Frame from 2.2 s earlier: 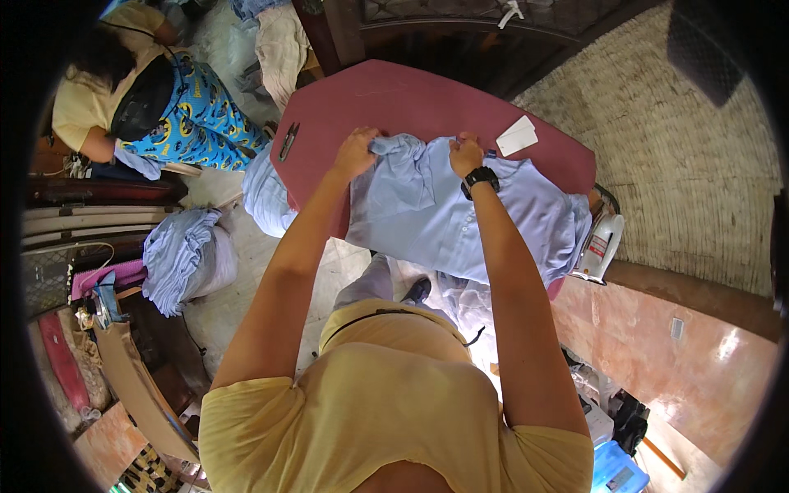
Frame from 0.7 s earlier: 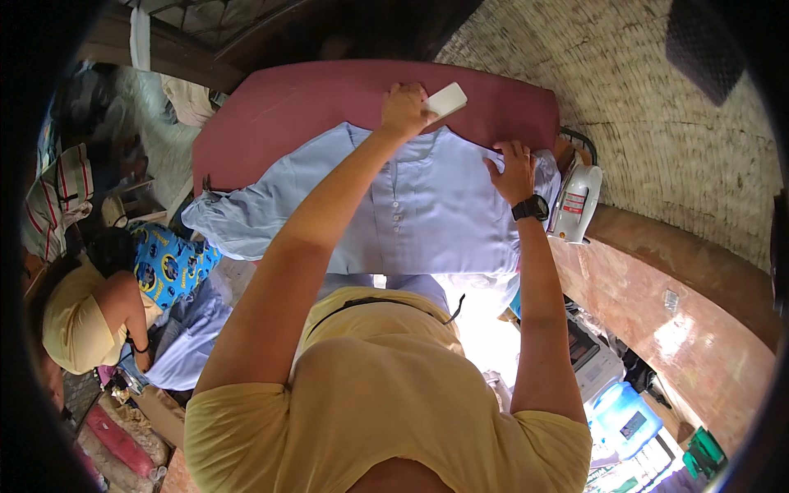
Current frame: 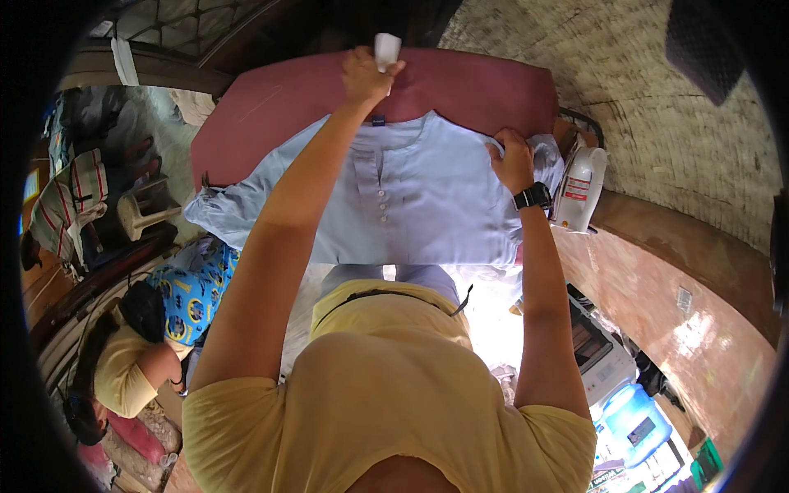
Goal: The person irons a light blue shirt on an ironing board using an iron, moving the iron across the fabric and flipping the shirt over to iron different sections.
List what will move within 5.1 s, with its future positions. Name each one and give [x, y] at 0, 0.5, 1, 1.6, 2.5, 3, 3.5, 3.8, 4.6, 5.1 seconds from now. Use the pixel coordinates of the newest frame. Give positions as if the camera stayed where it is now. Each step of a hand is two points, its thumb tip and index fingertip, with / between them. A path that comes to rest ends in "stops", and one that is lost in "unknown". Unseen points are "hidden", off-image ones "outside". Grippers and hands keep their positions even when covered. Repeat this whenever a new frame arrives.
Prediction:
light blue buttoned shirt: [392, 197] [397, 208] [396, 206] [383, 205] [392, 205] [392, 205] [383, 199] [383, 203] [369, 210] [355, 207]
white clothes iron: [579, 189] [579, 189] [579, 189] [579, 189] [581, 187] [605, 202] [452, 143] [448, 141] [381, 159] [362, 152]
card hang tag with white back: [387, 52] [362, 68] stops
left hand: [400, 66]/[369, 48] [444, 115]/[441, 107] [440, 104]/[434, 91] [339, 118]/[324, 110] [393, 198]/[386, 161] [402, 196]/[401, 164] [346, 121]/[336, 107] [344, 119]/[335, 114] [340, 110]/[338, 106] [335, 108]/[334, 105]
right hand: [489, 147]/[496, 140] [490, 141]/[496, 139] [489, 133]/[494, 126] [440, 113]/[449, 106] [585, 164]/[606, 173] [611, 163]/[621, 180] [433, 123]/[469, 123] [433, 118]/[467, 121] [364, 165]/[395, 142] [346, 159]/[377, 140]

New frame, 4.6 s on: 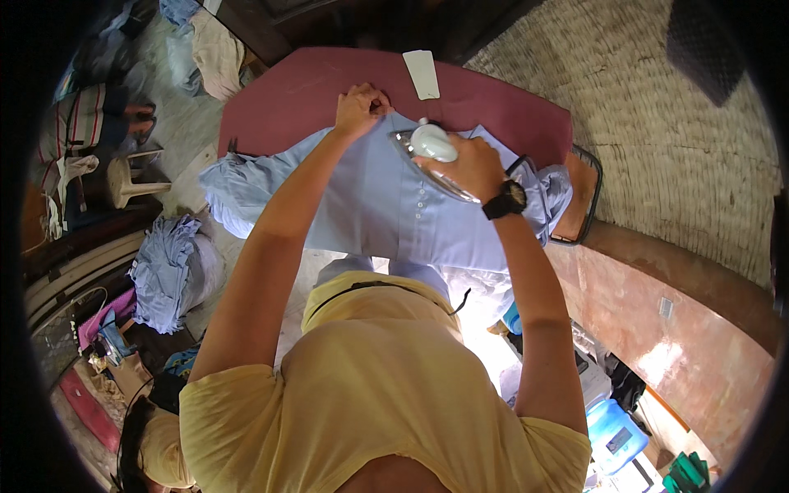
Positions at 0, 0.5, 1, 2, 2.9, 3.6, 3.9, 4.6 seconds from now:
light blue buttoned shirt: [404, 207] [393, 201] [383, 203] [381, 201] [424, 201] [424, 201] [423, 209] [422, 208]
white clothes iron: [436, 160] [412, 150] [391, 133] [356, 114] [489, 142] [482, 135] [478, 134] [450, 119]
card hang tag with white back: [422, 75] [422, 75] [422, 75] [422, 75] [424, 72] [408, 190] stops
left hand: [387, 108]/[386, 105] [382, 106]/[380, 102] [355, 104]/[352, 100] [326, 129]/[315, 128] [429, 69]/[418, 54] [424, 142]/[419, 125] [384, 120]/[377, 110] [382, 116]/[383, 107]
right hand: [421, 162]/[448, 148] [399, 154]/[426, 143] [373, 128]/[407, 127] [337, 102]/[367, 98] [474, 122]/[501, 137] [475, 141]/[486, 119] [472, 140]/[483, 119] [443, 126]/[454, 104]

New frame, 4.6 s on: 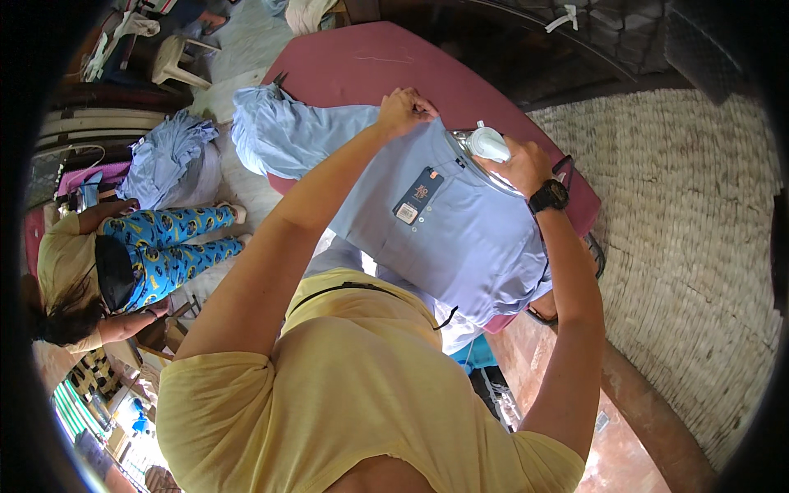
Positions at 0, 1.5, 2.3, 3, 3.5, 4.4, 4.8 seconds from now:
light blue buttoned shirt: [422, 224] [421, 220] [424, 218] [424, 218] [410, 213] [356, 158] [362, 146]
white clothes iron: [489, 155] [516, 203] [548, 253] [575, 304] stops
card hang tag with white back: [418, 195] [418, 195] [422, 187] [324, 49] stops
left hand: [430, 121]/[434, 113] [427, 103]/[428, 103] [421, 205]/[408, 185] [416, 125]/[416, 122] [376, 116]/[376, 103] [224, 30]/[214, 24] [403, 202]/[424, 196]
right hand: [480, 159]/[500, 143] [503, 182]/[524, 197] [549, 223]/[546, 232] [584, 276]/[588, 290] [595, 273]/[608, 285] [611, 173]/[623, 192] [558, 173]/[577, 184]

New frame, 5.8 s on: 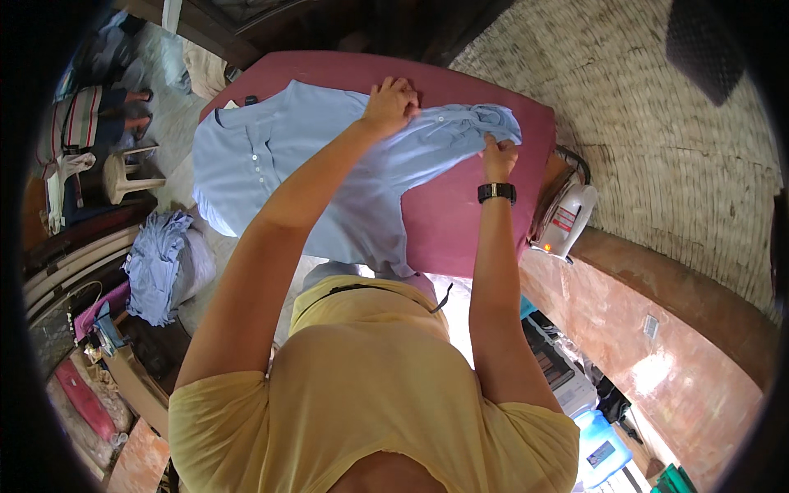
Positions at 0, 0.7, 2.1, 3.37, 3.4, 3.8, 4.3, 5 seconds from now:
light blue buttoned shirt: [323, 179] [322, 174] [319, 172] [323, 189] [323, 189] [310, 168] [324, 183] [307, 178]
left hand: [414, 101]/[412, 92] [401, 210]/[412, 183] [413, 190]/[421, 173] [366, 108]/[371, 95] [362, 108]/[367, 94] [419, 123]/[425, 113] [389, 111]/[384, 93] [429, 166]/[429, 129]
right hand: [485, 136]/[491, 144] [491, 127]/[495, 121] [478, 153]/[491, 166] [408, 169]/[406, 156] [408, 171]/[406, 157] [405, 181]/[401, 166] [407, 157]/[411, 131] [571, 175]/[594, 192]

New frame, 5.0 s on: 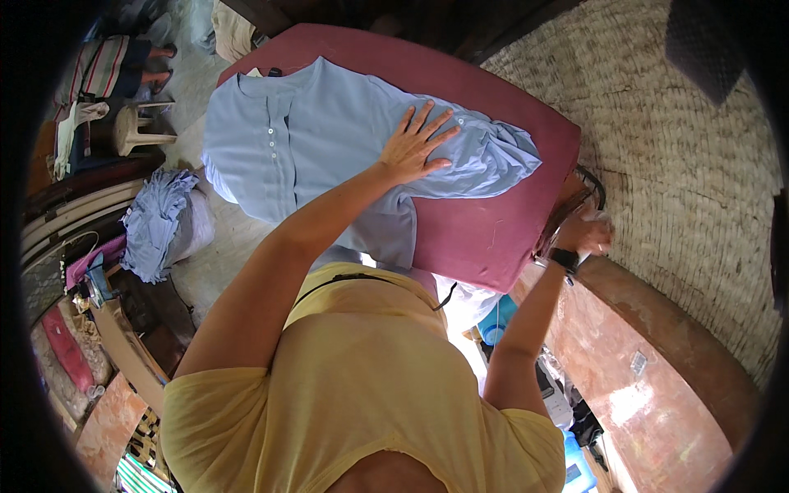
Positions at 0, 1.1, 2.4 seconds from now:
light blue buttoned shirt: [323, 154] [303, 134] [335, 159]
white clothes iron: [577, 234] [435, 153] [420, 147]
left hand: [450, 163]/[457, 126] [423, 87]/[424, 72] [383, 84]/[374, 73]
right hand: [589, 201]/[608, 222] [438, 114]/[475, 105] [412, 116]/[443, 93]

